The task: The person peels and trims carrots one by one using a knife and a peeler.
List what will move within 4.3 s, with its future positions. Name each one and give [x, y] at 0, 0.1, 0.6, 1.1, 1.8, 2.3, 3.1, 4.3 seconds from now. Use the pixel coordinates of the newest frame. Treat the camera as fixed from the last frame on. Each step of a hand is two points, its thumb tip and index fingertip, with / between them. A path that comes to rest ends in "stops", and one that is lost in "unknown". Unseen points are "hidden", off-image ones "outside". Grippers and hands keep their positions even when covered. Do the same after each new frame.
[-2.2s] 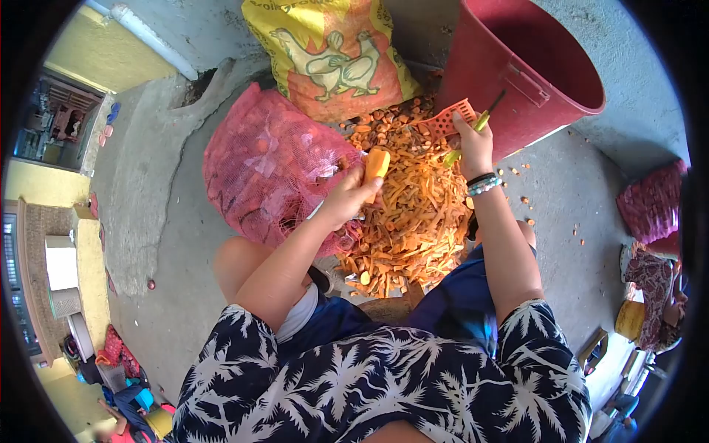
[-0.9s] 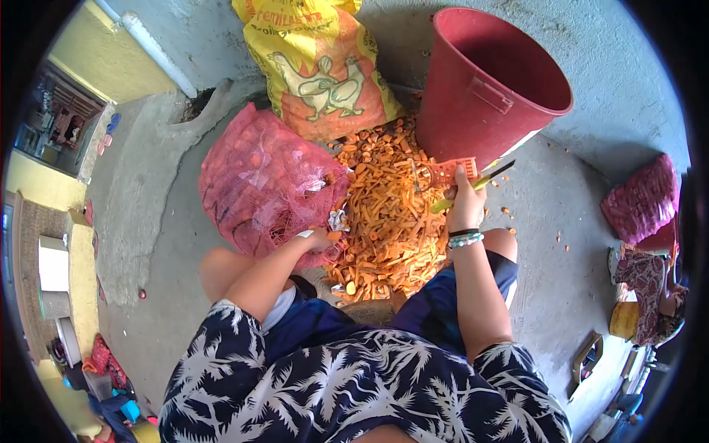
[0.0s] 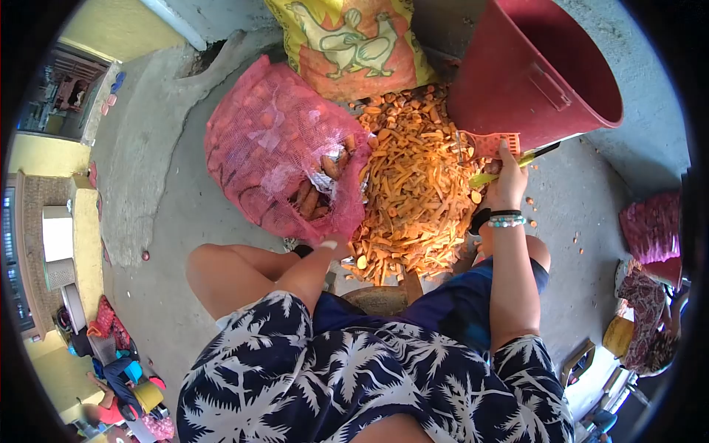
orange plastic peeler: [492, 145] [485, 141] [477, 144] [471, 141] [410, 216] [413, 208] [383, 213] [374, 198]
green-handled knife: [518, 163] [514, 157] [502, 157] [496, 155] [424, 183] [424, 176] [404, 177] [398, 171]
long carrot: hidden hidden hidden [304, 188] [367, 195] [376, 172] [328, 145] [358, 153]
left hand: [346, 242]/[342, 232] [351, 233]/[346, 227] [310, 205]/[298, 196] [309, 187]/[297, 184] [357, 232]/[364, 206] [369, 204]/[371, 179] [329, 140]/[339, 133] [372, 159]/[363, 139]
right hand: [505, 141]/[508, 146] [499, 138]/[502, 143] [488, 141]/[492, 144] [482, 138]/[484, 141] [407, 193]/[413, 192] [409, 183]/[413, 178] [387, 191]/[385, 193] [379, 171]/[377, 165]

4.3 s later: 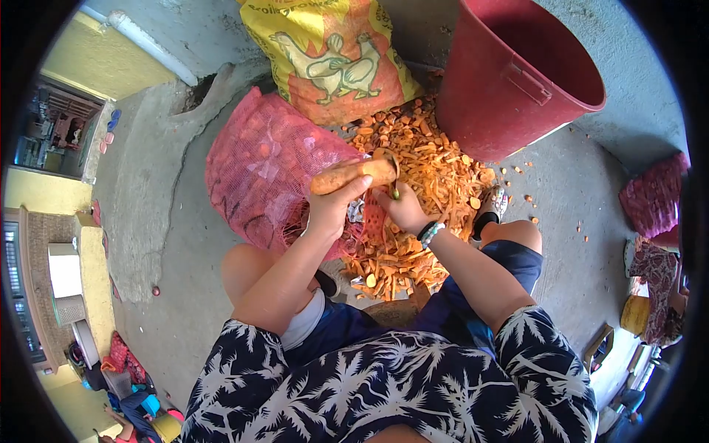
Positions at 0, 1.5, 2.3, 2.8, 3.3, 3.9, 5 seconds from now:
orange plastic peeler: [374, 216] [387, 155] [387, 158] [442, 113] [402, 133] [414, 125] [390, 162]
green-handled knife: [394, 188] [423, 157] [420, 155] [471, 118] [433, 130] [443, 124] [424, 159]
long carrot: [353, 176] [340, 163] [351, 176] [370, 187] [370, 189] [375, 189] [352, 170]
left hand: [367, 180]/[357, 162] [324, 155]/[345, 150] [337, 163]/[354, 160] [355, 171]/[378, 179] [346, 168]/[367, 173] [355, 175]/[375, 180] [339, 164]/[357, 162]
right hand: [376, 190]/[374, 184] [392, 156]/[399, 140] [391, 157]/[396, 137] [444, 110]/[455, 102] [405, 133]/[411, 118] [416, 127]/[425, 114] [393, 163]/[400, 140]

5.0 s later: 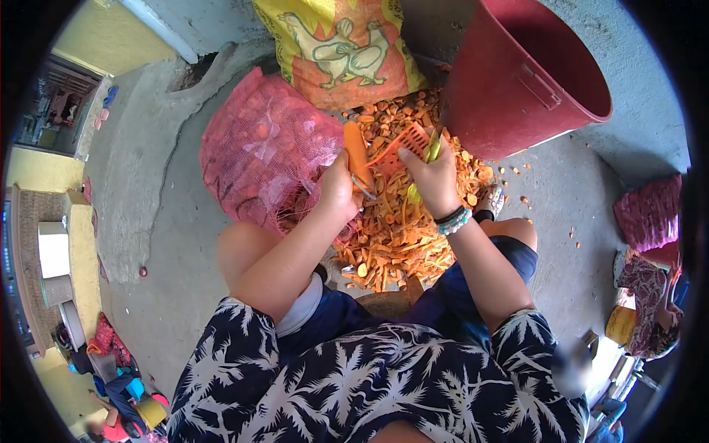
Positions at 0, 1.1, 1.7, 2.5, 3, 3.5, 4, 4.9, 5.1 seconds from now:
orange plastic peeler: [399, 150] [417, 130] [426, 126] [401, 151] [417, 133] [466, 104] [445, 109] [464, 113] [432, 128]
green-handled knife: [433, 150] [452, 132] [455, 131] [435, 152] [448, 137] [492, 115] [473, 117] [493, 125] [468, 134]
long carrot: [357, 155] [354, 157] [356, 158] [365, 154] [369, 162] [370, 167] [375, 168] [363, 153] [366, 158]
left hand: [344, 147]/[362, 147] [341, 148]/[364, 154] [342, 148]/[366, 155] [352, 150]/[371, 154] [348, 151]/[373, 158] [349, 157]/[371, 165] [356, 157]/[373, 166] [357, 150]/[379, 147] [352, 148]/[377, 153]
right hand: [402, 151]/[411, 128] [420, 131]/[430, 120] [426, 128]/[438, 121] [406, 149]/[418, 137] [418, 138]/[429, 123] [470, 101]/[482, 100] [449, 109]/[461, 102] [471, 110]/[481, 109] [438, 125]/[449, 116]

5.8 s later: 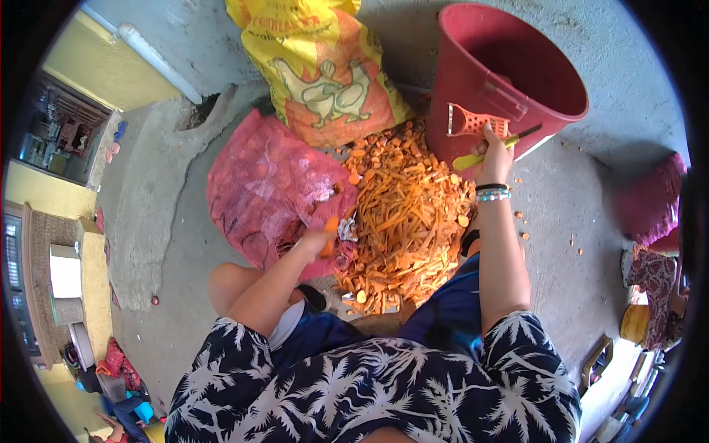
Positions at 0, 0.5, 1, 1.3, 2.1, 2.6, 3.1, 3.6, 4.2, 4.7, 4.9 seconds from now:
orange plastic peeler: [480, 123] [483, 126] [459, 123] [456, 126] [427, 135] [392, 210] [376, 220] [377, 222] [377, 213] [410, 226] [417, 237]
green-handled knife: [504, 145] [496, 154] [475, 147] [471, 145] [456, 135] [398, 190] [375, 199] [379, 199] [377, 189] [396, 196] [393, 210]
thick carrot: hidden hidden hidden hidden [315, 160] [329, 214] [347, 186] [357, 187] [354, 185] [367, 199] [347, 194]
left hand: [336, 227]/[334, 227] [311, 73]/[310, 71] [322, 256]/[321, 258] [322, 219]/[323, 217] [322, 165]/[319, 157] [331, 223]/[346, 195] [364, 205]/[360, 188] [374, 201]/[365, 197] [362, 196]/[358, 198] [371, 210]/[369, 214] [361, 210]/[355, 190]
right hand: [486, 124]/[494, 127] [491, 130]/[491, 130] [467, 127]/[465, 125] [463, 126]/[460, 125] [432, 135]/[438, 128] [397, 203]/[398, 182] [382, 212]/[382, 197] [376, 207]/[371, 192] [375, 199]/[376, 188] [398, 207]/[403, 201] [404, 218]/[409, 214]

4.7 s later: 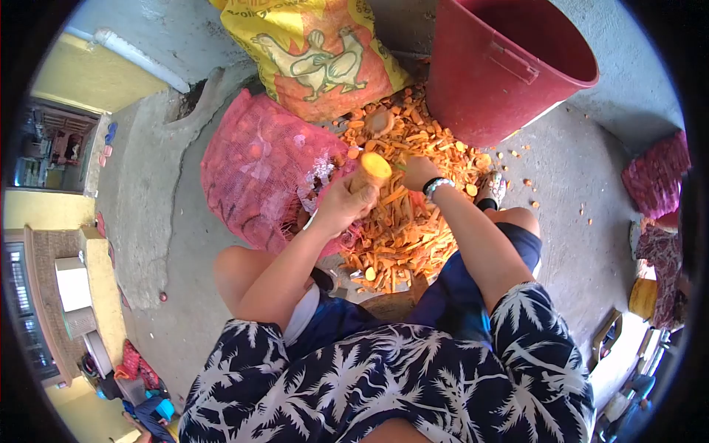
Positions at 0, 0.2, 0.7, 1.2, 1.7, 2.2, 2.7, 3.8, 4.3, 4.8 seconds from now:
orange plastic peeler: [418, 199] [426, 211] [391, 184] [383, 198] [417, 199] [369, 202] [401, 169] [396, 180] [378, 182] [377, 202]
green-handled knife: [401, 167] [399, 182] [389, 157] [384, 170] [398, 169] [364, 176] [401, 141] [385, 149] [378, 157] [372, 179]
thick carrot: [370, 174] [348, 170] [332, 159] [360, 171] [333, 165] [338, 163] [334, 171] [336, 182] [331, 166] [347, 174]
left hand: [376, 187]/[374, 191] [365, 187]/[356, 165] [351, 176]/[340, 158] [369, 198]/[366, 186] [354, 180]/[344, 161] [350, 175]/[344, 157] [351, 187]/[347, 168] [327, 191]/[343, 164] [352, 187]/[345, 166] [360, 196]/[355, 185]
right hand: [404, 179]/[408, 172] [411, 191]/[416, 186] [397, 169]/[396, 153] [380, 178]/[373, 161] [406, 181]/[409, 174] [372, 183]/[373, 172] [404, 149]/[406, 142] [395, 161]/[397, 151] [381, 165]/[382, 153] [374, 181]/[369, 166]

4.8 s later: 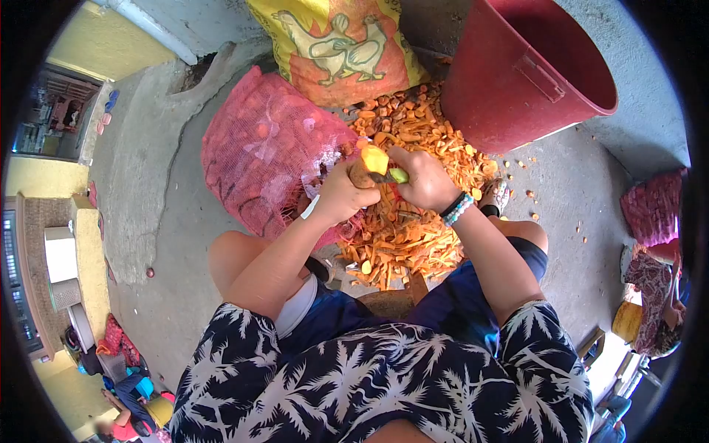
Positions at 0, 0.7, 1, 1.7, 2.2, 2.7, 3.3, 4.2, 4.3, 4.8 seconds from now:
orange plastic peeler: [397, 199] [432, 205] [431, 205] [423, 166] [396, 191] [395, 195] [417, 123] [419, 111] [399, 128] [413, 116]
green-handled knife: [394, 175] [408, 170] [402, 169] [426, 136] [389, 163] [386, 161] [452, 123] [453, 117] [438, 128] [450, 119]
thick carrot: [369, 166] [344, 156] [338, 177] [349, 151] [351, 160] [356, 166] [336, 159] [350, 158] stops
left hand: [381, 191]/[376, 179] [367, 180]/[360, 152] [339, 157]/[350, 157] [359, 167]/[354, 129] [362, 179]/[351, 156] [365, 186]/[356, 174] [313, 139]/[341, 143] [330, 136]/[359, 144] [332, 135]/[362, 139] [335, 140]/[363, 146]
right hand: [396, 177]/[393, 161] [418, 178]/[428, 180] [417, 180]/[422, 174] [426, 147]/[432, 141] [388, 173]/[391, 161] [394, 168]/[391, 159] [417, 124]/[423, 117] [423, 108]/[430, 103] [406, 123]/[414, 115] [417, 113]/[425, 105]

